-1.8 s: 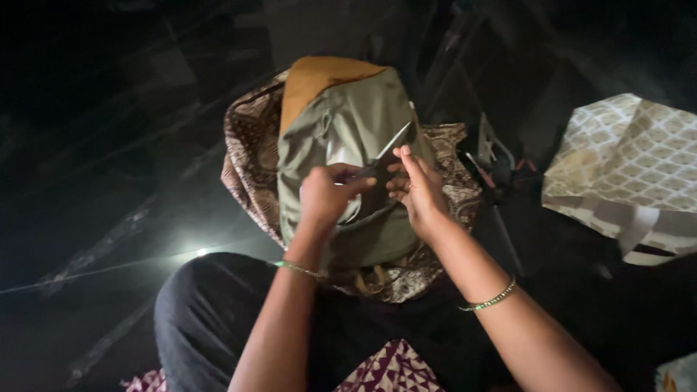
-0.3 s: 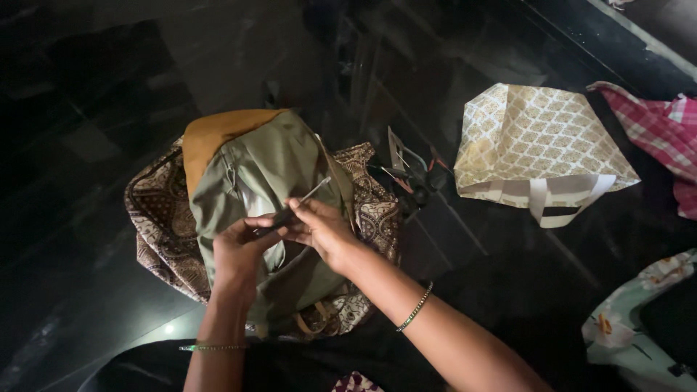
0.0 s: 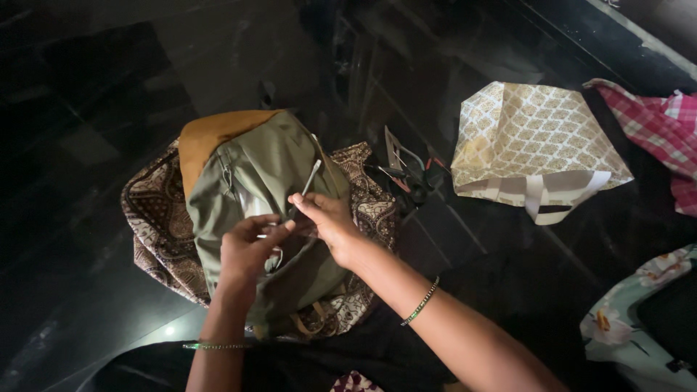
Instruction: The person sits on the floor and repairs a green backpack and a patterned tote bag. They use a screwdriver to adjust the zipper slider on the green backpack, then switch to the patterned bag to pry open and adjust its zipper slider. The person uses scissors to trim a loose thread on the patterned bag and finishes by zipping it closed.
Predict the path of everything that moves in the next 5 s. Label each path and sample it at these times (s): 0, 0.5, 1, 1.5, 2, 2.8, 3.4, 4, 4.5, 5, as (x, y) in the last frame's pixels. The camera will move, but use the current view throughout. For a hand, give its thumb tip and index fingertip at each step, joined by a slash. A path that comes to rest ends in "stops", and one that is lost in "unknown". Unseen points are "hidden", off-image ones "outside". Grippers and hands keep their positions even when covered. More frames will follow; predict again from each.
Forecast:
black-handled screwdriver: (303, 194) (307, 182) (360, 165) (367, 166) (371, 163) (398, 174) stops
green and tan backpack: (262, 207) (262, 207) (262, 207) (262, 207) (262, 207) (266, 204) (262, 213) (260, 212) (279, 209) (277, 211)
left hand: (288, 227)/(279, 220) (300, 210)/(308, 218) (375, 178)/(365, 168) (384, 181)/(369, 161) (377, 186)/(368, 159) (264, 219)/(259, 192) (267, 213)/(242, 199) (318, 223)/(316, 204) (323, 238)/(321, 230) (241, 196)/(236, 193)
right hand: (297, 200)/(292, 205) (306, 192)/(303, 189) (365, 174)/(361, 166) (395, 175)/(397, 160) (374, 176)/(376, 155) (288, 241)/(276, 209) (268, 210)/(261, 199) (262, 190)/(257, 190) (243, 185)/(268, 187) (249, 169)/(255, 184)

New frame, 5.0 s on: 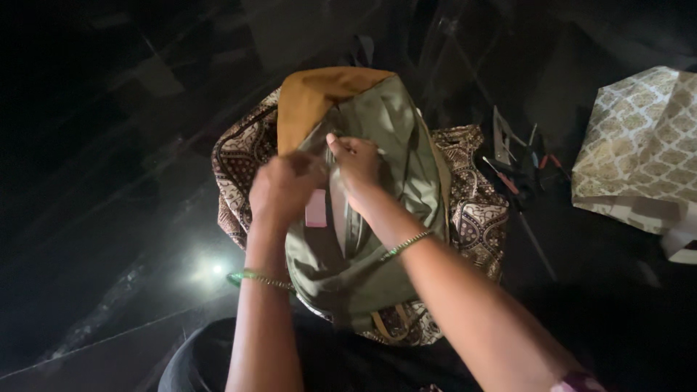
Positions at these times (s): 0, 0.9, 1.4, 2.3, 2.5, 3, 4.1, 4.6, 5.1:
green and tan backpack: (363, 193) (353, 204) (346, 192) (361, 182) (364, 176) (377, 179) (400, 199) (362, 166) (354, 153)
brown patterned zippered bag: (246, 169) (246, 169) (246, 169) (246, 169) (246, 169) (246, 169) (246, 169) (267, 124) (264, 120)
left hand: (321, 169)/(314, 163) (293, 140)/(282, 140) (256, 127)/(251, 142) (317, 180)/(286, 156) (291, 175)/(269, 163) (315, 174)/(327, 167) (355, 244)/(341, 267) (291, 183)/(282, 174) (280, 170)/(272, 157)
right hand: (328, 137)/(331, 154) (318, 195)/(324, 187) (376, 246)/(381, 245) (345, 250)/(346, 250) (349, 192)/(341, 196) (300, 171)/(286, 169) (441, 177)/(443, 139) (407, 163)/(424, 141) (414, 137)/(427, 110)

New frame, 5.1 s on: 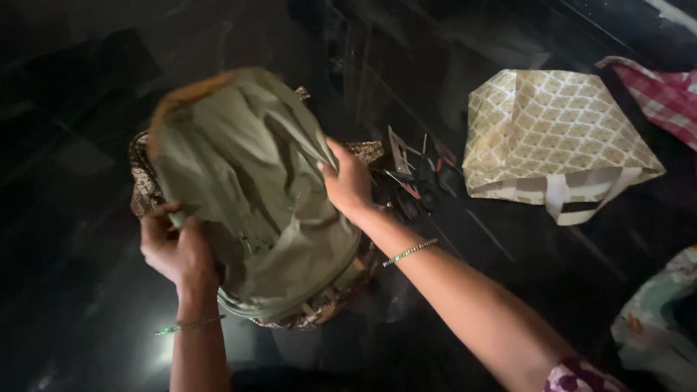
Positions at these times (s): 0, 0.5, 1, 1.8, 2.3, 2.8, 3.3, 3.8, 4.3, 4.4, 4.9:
green and tan backpack: (256, 191) (258, 190) (199, 195) (196, 205) (162, 200) (155, 210) (155, 210) (155, 210) (139, 201) (146, 203) (191, 183)
brown patterned zippered bag: (147, 180) (160, 180) (310, 180) (306, 206) (279, 199) (265, 187) stops
left hand: (191, 218)/(180, 208) (301, 229)/(278, 219) (265, 253)/(227, 201) (311, 229)/(304, 197) (277, 238)/(272, 198) (344, 232)/(345, 193) (379, 237)/(379, 192) (269, 206)/(250, 172) (204, 224)/(191, 227) (200, 227)/(192, 218) (254, 220)/(235, 222)
right hand: (318, 162)/(326, 136) (315, 192)/(326, 156) (269, 222)/(280, 177) (316, 188)/(299, 197) (281, 226)/(291, 198) (343, 215)/(345, 179) (374, 209)/(374, 175) (368, 217)/(366, 191) (329, 219)/(321, 197) (293, 214)/(286, 192) (218, 160)/(209, 137)

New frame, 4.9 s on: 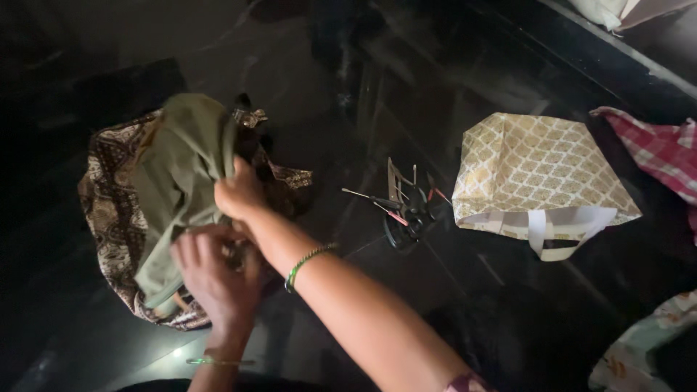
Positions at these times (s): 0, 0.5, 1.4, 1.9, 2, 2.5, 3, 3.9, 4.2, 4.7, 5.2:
green and tan backpack: (194, 196) (269, 37) (302, 106) (311, 106) stops
brown patterned zippered bag: (125, 212) (125, 212) (174, 197) (204, 198) (210, 193) (210, 192) (202, 203) (213, 215) (230, 220) (229, 230) (234, 230)
left hand: (244, 234)/(226, 234) (278, 166)/(266, 139) (237, 235)/(221, 227) (295, 213)/(274, 198) (305, 230)/(282, 205) (287, 238)/(276, 229) (279, 216)/(277, 216) (288, 238)/(284, 243) (297, 246)/(294, 247) (287, 278)/(256, 234) (297, 289)/(267, 243)
right hand: (225, 180)/(220, 160) (314, 67)/(324, 24) (329, 178)/(348, 130) (298, 173)/(299, 150) (290, 198)/(287, 174) (288, 229)/(296, 213) (287, 252)/(290, 242) (287, 289)/(281, 280) (282, 303)/(278, 294) (293, 264)/(286, 256) (295, 277)/(305, 272)

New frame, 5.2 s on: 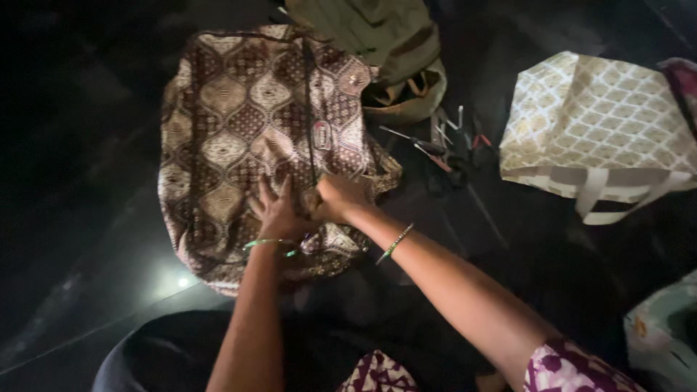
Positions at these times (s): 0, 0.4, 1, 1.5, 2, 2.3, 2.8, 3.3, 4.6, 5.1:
brown patterned zippered bag: (270, 152) (270, 156) (266, 158) (259, 161) (250, 149) (253, 133) (245, 140) (260, 149) (273, 157) (273, 157)
small red screwdriver: (433, 158) (433, 158) (433, 158) (433, 158) (433, 158) (433, 158) (433, 158) (433, 158) (420, 140) (404, 143)
left hand: (320, 224)/(289, 176) (323, 237)/(289, 176) (302, 234)/(293, 179) (299, 226)/(290, 184) (298, 181)/(273, 167) (294, 183)/(275, 169) (259, 176)/(256, 170) (294, 190)/(276, 163) (414, 194)/(419, 155) (379, 182)/(369, 157)
right hand: (319, 212)/(329, 208) (314, 221)/(314, 208) (311, 156)/(311, 161) (302, 91)/(304, 91) (289, 92)/(297, 93) (282, 9)/(289, 6) (297, 164)/(293, 124) (296, 182)/(295, 144) (419, 159)/(428, 138) (407, 151)/(406, 149)

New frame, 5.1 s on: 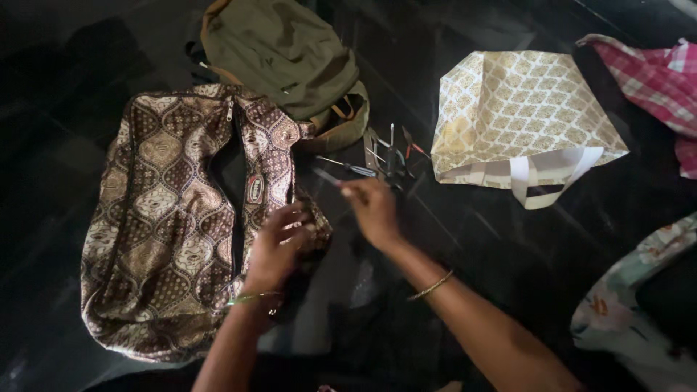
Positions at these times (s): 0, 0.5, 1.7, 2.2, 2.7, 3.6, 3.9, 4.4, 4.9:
small red screwdriver: (338, 183) (278, 238) (281, 237) (276, 238) (274, 239) (267, 244) (267, 245) (285, 235) (275, 245)
left hand: (312, 228)/(303, 203) (246, 232)/(254, 232) (247, 237)/(253, 239) (245, 236)/(253, 233) (247, 238)/(252, 234) (266, 244)/(265, 236) (265, 242)/(270, 246) (234, 240)/(242, 239) (259, 240)/(264, 243)
right hand: (344, 190)/(345, 187) (281, 245)/(277, 228) (295, 235)/(289, 216) (294, 234)/(286, 224) (295, 226)/(287, 222) (292, 241)/(287, 225) (294, 238)/(291, 231) (306, 229)/(308, 221) (296, 239)/(300, 234)

